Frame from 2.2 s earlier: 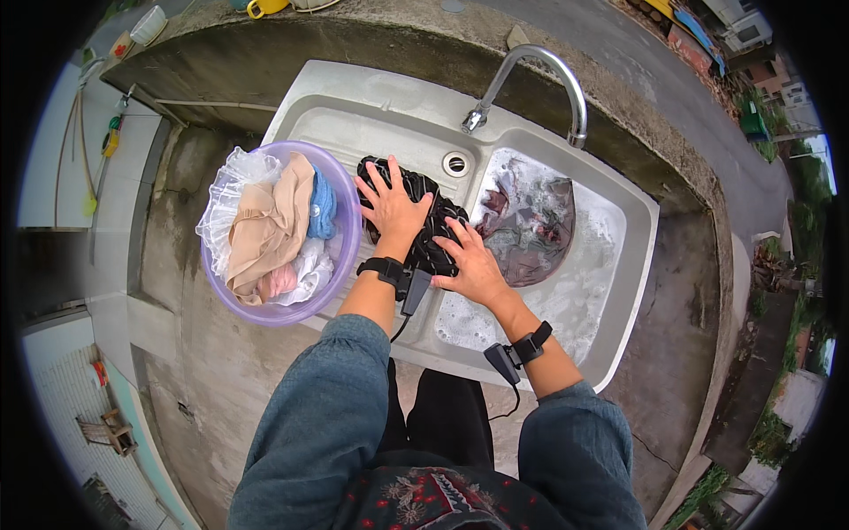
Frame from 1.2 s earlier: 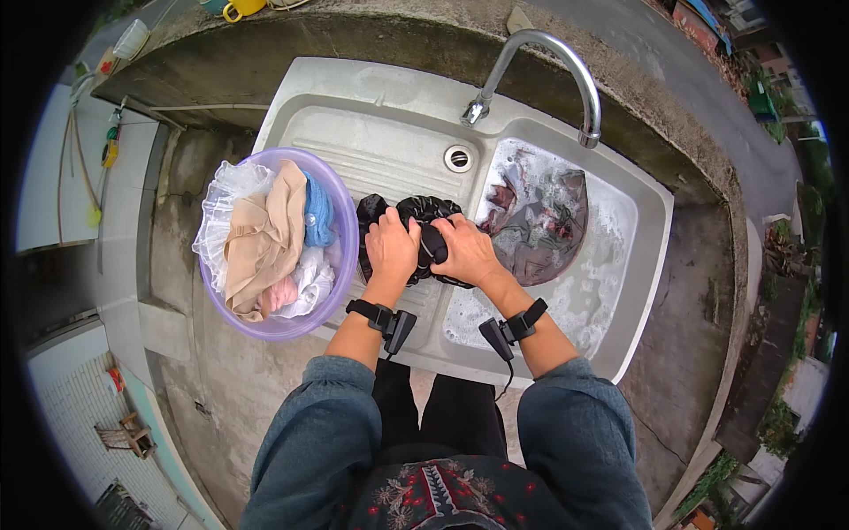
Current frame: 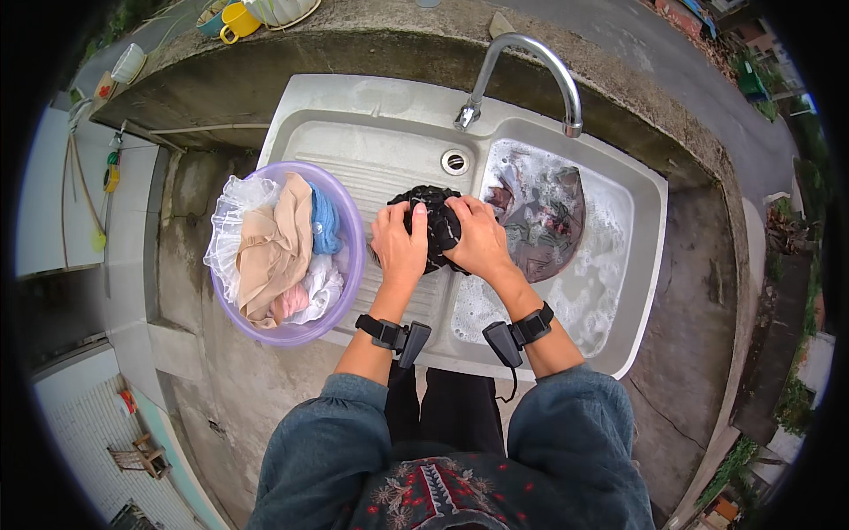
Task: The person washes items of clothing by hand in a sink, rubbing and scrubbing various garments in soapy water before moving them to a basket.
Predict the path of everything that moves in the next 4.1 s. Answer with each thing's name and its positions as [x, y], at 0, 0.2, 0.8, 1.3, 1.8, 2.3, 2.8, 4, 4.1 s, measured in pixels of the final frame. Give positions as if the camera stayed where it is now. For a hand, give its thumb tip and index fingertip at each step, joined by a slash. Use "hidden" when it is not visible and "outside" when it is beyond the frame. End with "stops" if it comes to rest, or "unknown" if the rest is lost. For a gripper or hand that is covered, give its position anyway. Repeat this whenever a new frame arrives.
black garment with white stripes: [430, 225] [436, 228] [423, 230] [431, 224] [424, 264] [421, 249] [427, 248] [427, 272] [428, 263]
left hand: [420, 210]/[404, 205] [422, 202]/[391, 190] [424, 218]/[404, 200] [425, 202]/[407, 193] [427, 281]/[409, 258] [416, 243]/[410, 242] [423, 230]/[421, 211] [415, 250]/[409, 246] [414, 247]/[407, 241]
right hand: [449, 250]/[450, 209] [449, 278]/[444, 224] [433, 257]/[445, 211] [444, 246]/[456, 201] [435, 302]/[444, 257] [430, 270]/[445, 237] [438, 267]/[439, 211] [428, 277]/[435, 243] [428, 274]/[435, 239]

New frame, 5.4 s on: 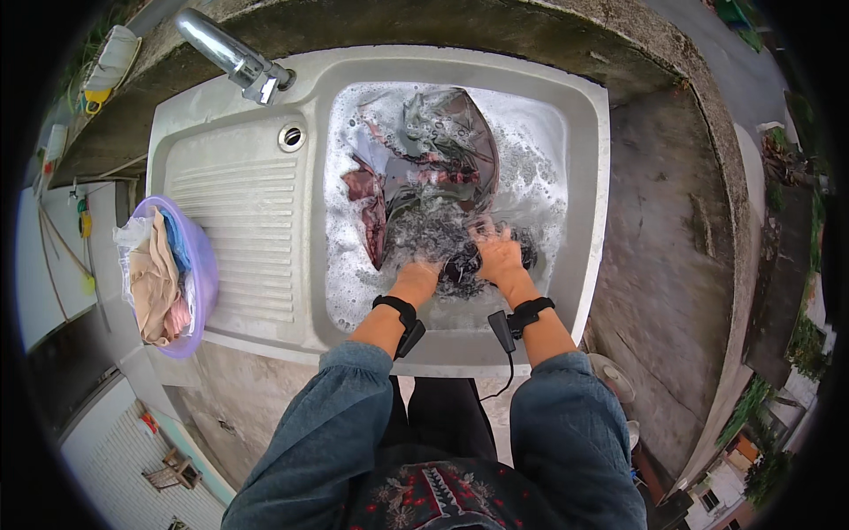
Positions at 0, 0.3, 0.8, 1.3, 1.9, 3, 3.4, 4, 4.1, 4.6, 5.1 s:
black garment with white stripes: [471, 261] [458, 258] [400, 273] [274, 216] [270, 226] [281, 240] [283, 261] [285, 252] [288, 253] [332, 271] [443, 272]
left hand: [427, 276]/[432, 262] [418, 239]/[411, 224] [355, 204]/[385, 225] [254, 217]/[263, 221] [273, 254]/[264, 236] [278, 228]/[271, 212] [284, 283]/[273, 263] [281, 239]/[277, 239] [282, 234]/[279, 236] [325, 226]/[311, 227] [413, 273]/[406, 241]
right hand: [479, 276]/[476, 225] [506, 270]/[507, 232] [418, 285]/[412, 260] [302, 227]/[286, 180] [284, 267]/[278, 229] [293, 260]/[291, 212] [297, 296]/[290, 259] [291, 255]/[302, 235] [288, 250]/[301, 232] [337, 240]/[358, 241] [460, 282]/[472, 250]

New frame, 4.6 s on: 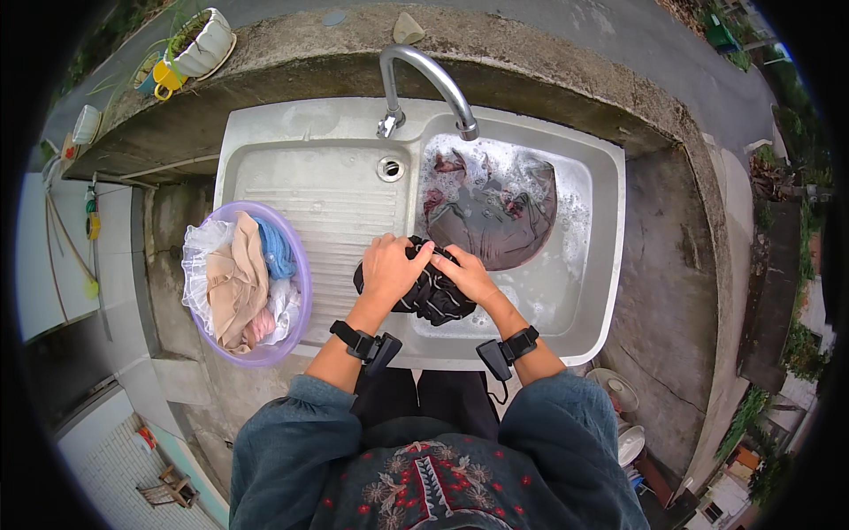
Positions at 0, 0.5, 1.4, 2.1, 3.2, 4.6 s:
black garment with white stripes: [427, 285] [496, 289] [505, 294] [513, 288] [514, 268] [541, 276]
left hand: [430, 247]/[408, 248] [474, 290]/[470, 263] [473, 300]/[468, 276] [496, 299]/[493, 293] [538, 257]/[532, 244] [521, 242]/[506, 244]
right hand: [435, 259]/[442, 261] [511, 297]/[519, 271] [533, 291]/[536, 279] [538, 304]/[538, 301] [509, 285]/[512, 279] [595, 268]/[594, 250]

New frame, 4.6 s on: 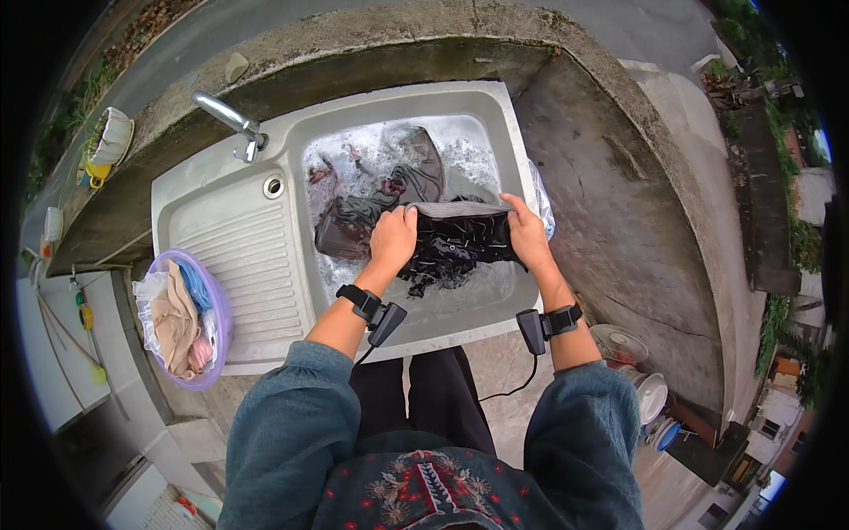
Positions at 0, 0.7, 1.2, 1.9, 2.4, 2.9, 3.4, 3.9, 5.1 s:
black garment with white stripes: [458, 241] [443, 259] [451, 247] [524, 211] [325, 204] [232, 229] [244, 211] stops
maroon brimmed hat: [375, 196] [375, 196] [375, 196] [375, 196] [375, 196] [383, 195] [413, 201] [441, 194] [481, 158]
small blue-gray cloth: hidden hidden hidden hidden [352, 272] [352, 272] [352, 272] [386, 250] [372, 265]
left hand: [414, 210]/[405, 217] [435, 245]/[428, 229] [450, 196]/[444, 186] [461, 223]/[458, 209] [287, 239]/[284, 200] [204, 237]/[199, 229] [371, 266]/[358, 260] [390, 258]/[381, 262] [389, 280]/[377, 270]
right hand: [511, 213]/[505, 195] [461, 261]/[469, 229] [467, 222]/[477, 175] [626, 213]/[609, 178] [444, 201]/[434, 211] [425, 203]/[438, 216] [456, 221]/[461, 227] [519, 198]/[533, 213] [551, 163]/[551, 166]

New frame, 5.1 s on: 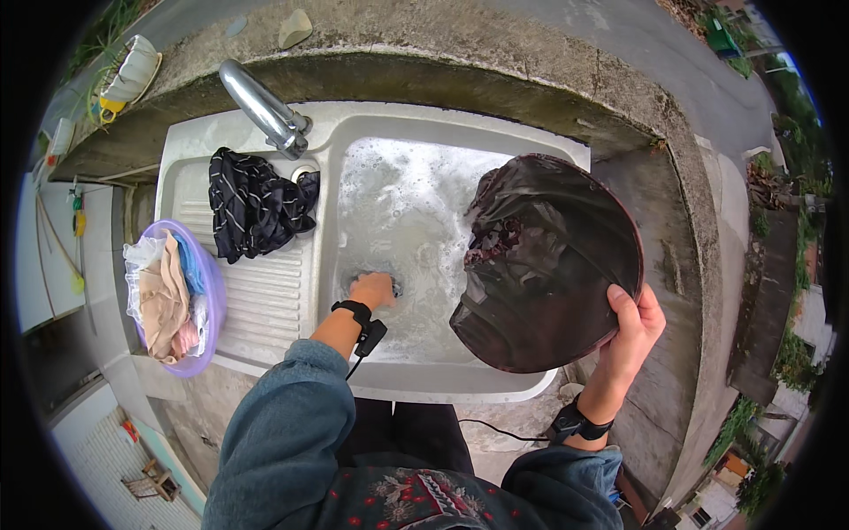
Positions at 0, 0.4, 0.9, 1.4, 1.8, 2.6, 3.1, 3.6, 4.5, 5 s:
maroon brimmed hat: [550, 262] [453, 243] [441, 218] [438, 245] [447, 256] [376, 259] [208, 203] [231, 193] [249, 182] [246, 186]
small blue-gray cloth: [378, 284] [372, 289] [377, 261] [386, 300] [423, 311] hidden hidden hidden hidden hidden
left hand: [392, 305]/[382, 288] [374, 283]/[362, 267] [390, 262]/[374, 271] [394, 288]/[384, 293] [439, 337]/[416, 305] [355, 355]/[357, 325] [163, 258]/[171, 233] [201, 201]/[163, 197] [222, 202]/[211, 162] unknown
right hand: [615, 288]/[615, 290] [485, 287]/[484, 288] [467, 266]/[466, 278] [472, 283]/[473, 287] [462, 292]/[466, 304] [423, 272]/[405, 265] [285, 223]/[276, 222] [421, 266]/[423, 262] [438, 278]/[439, 278] [454, 262]/[457, 261]

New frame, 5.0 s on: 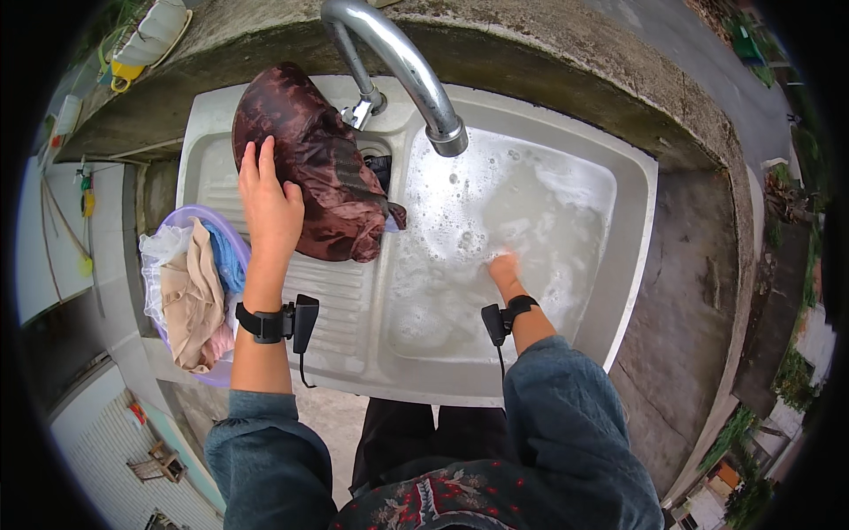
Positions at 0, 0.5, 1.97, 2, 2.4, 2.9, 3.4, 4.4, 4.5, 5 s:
black garment with white stripes: [378, 170] [378, 170] [378, 170] [378, 170] [378, 170] [378, 170] [378, 170] [378, 170] [378, 170] [245, 208]
maroon brimmed hat: [290, 176] [288, 181] [284, 201] [284, 201] [284, 201] [284, 201] [255, 235] [123, 336] stops
purple plastic basin of clothes: [198, 295] [198, 295] [198, 295] [198, 295] [198, 295] [198, 295] [202, 305] [234, 361] stops
chrome gooseneck faucet: [371, 26] [371, 26] [310, 36] [301, 36] [349, 33] [291, 50] stops
right hand: [491, 259]/[493, 258] [472, 252]/[477, 252] [221, 212]/[213, 130] [214, 205]/[205, 127] [344, 152]/[369, 108] [295, 188]/[321, 131] [295, 224]/[322, 169] [293, 117]/[287, 123] [282, 124]/[294, 121] [266, 220]/[273, 172]

